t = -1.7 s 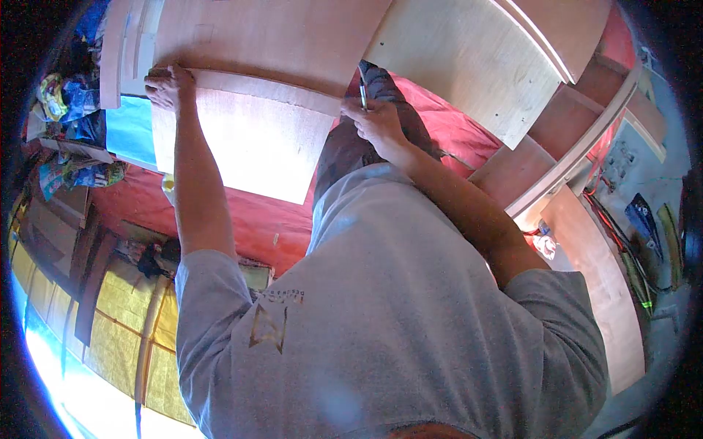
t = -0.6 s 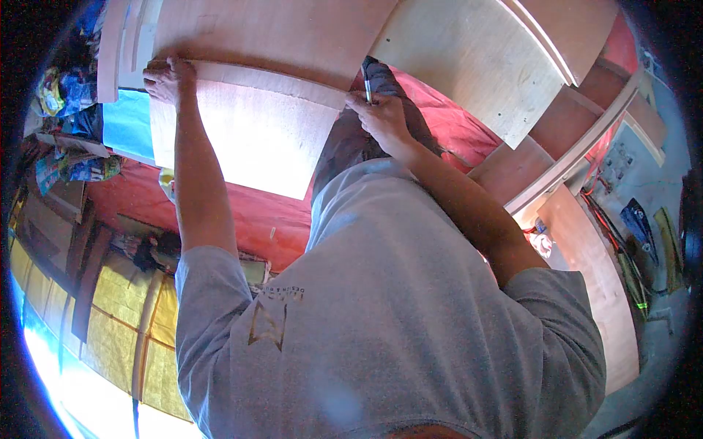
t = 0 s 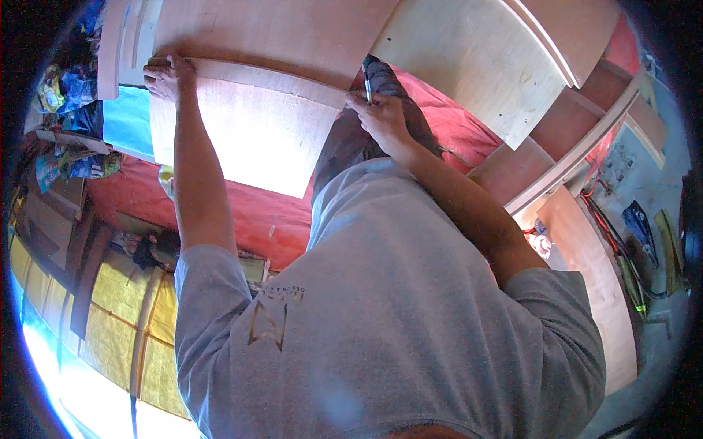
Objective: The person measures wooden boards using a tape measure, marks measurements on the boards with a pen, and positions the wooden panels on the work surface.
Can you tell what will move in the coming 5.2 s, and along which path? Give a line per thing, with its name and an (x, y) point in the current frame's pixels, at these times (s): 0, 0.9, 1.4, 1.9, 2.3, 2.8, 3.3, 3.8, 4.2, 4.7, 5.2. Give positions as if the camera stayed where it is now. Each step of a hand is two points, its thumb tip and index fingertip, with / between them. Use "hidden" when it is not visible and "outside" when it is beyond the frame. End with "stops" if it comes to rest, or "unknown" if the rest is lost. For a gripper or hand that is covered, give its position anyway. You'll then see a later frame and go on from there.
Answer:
long narrow wooden strip: (266, 78) (265, 77) (251, 75) (235, 73) stops
black and white pen: (368, 90) (369, 89) (366, 88) (365, 86) (366, 86) (366, 85) (366, 84) (366, 85) (364, 83) (357, 75) (165, 32)
left hand: (175, 54)/(151, 69) (176, 53)/(151, 68) (172, 55)/(155, 67) (169, 54)/(139, 71) (170, 55)/(139, 71) (172, 53)/(139, 71) (171, 53)/(137, 71) (170, 54)/(140, 70) (167, 53)/(151, 62) (209, 84)/(163, 62) (211, 77)/(157, 64)
right hand: (348, 98)/(348, 99) (348, 97)/(349, 100) (349, 96)/(351, 104) (345, 95)/(347, 101) (345, 96)/(346, 101) (345, 96)/(346, 99) (344, 95)/(344, 100) (345, 96)/(346, 101) (344, 95)/(345, 100) (341, 85)/(350, 86) (149, 47)/(154, 42)

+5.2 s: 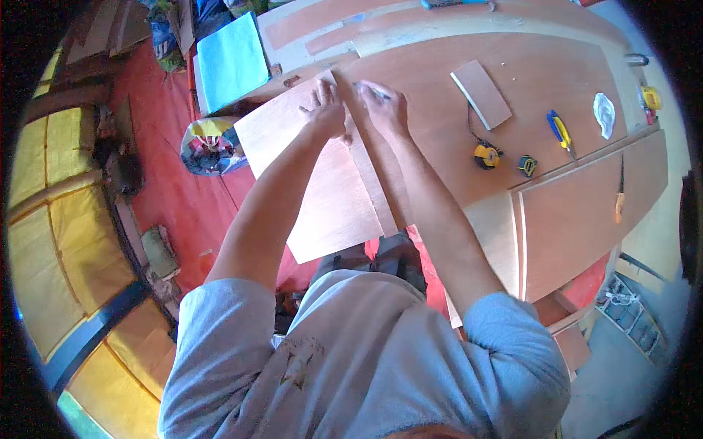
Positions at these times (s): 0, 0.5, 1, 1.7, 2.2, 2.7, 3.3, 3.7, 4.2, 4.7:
long narrow wooden strip: (361, 157) (366, 169) (363, 161) (360, 153) (364, 153) (501, 76) (541, 79) stops
black and white pen: (378, 93) (359, 98) (349, 82) (334, 59) hidden hidden hidden hidden (540, 114) (540, 114)
left hand: (348, 142)/(334, 87) (350, 139)/(332, 86) (350, 142)/(333, 85) (347, 141)/(332, 85) (347, 142)/(334, 81) (307, 176)/(274, 163) (291, 216)/(296, 231) (295, 217)/(299, 229) (288, 219)/(301, 223) (295, 215)/(306, 214)
right hand: (365, 87)/(364, 85) (351, 97)/(351, 96) (411, 247)/(411, 244) (321, 61)/(329, 70) (372, 162)/(381, 159) (502, 119)/(510, 115) (541, 92)/(554, 99) (545, 102)/(549, 98) (427, 226)/(428, 235) (365, 272)/(376, 263)

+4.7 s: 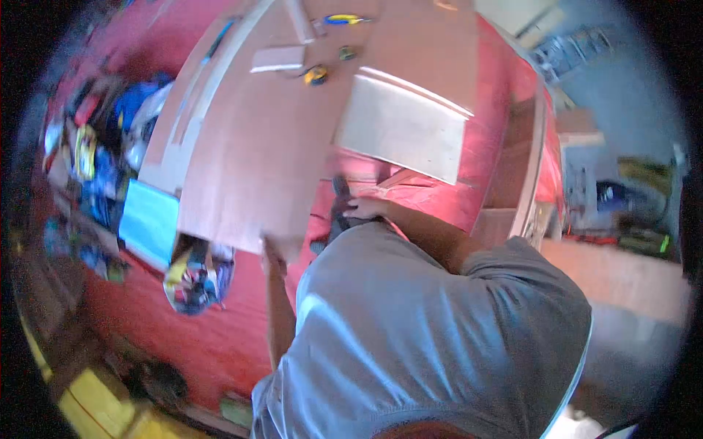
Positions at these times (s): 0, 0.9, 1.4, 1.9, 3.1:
left hand: (262, 237)/(273, 236) (264, 238)/(277, 239) (269, 239)/(276, 248) (230, 202)/(231, 208) (337, 99)/(326, 88)
right hand: (343, 216)/(348, 208) (380, 236)/(382, 232) (394, 220)/(405, 218) (415, 154)/(414, 154) (426, 19)/(432, 15)

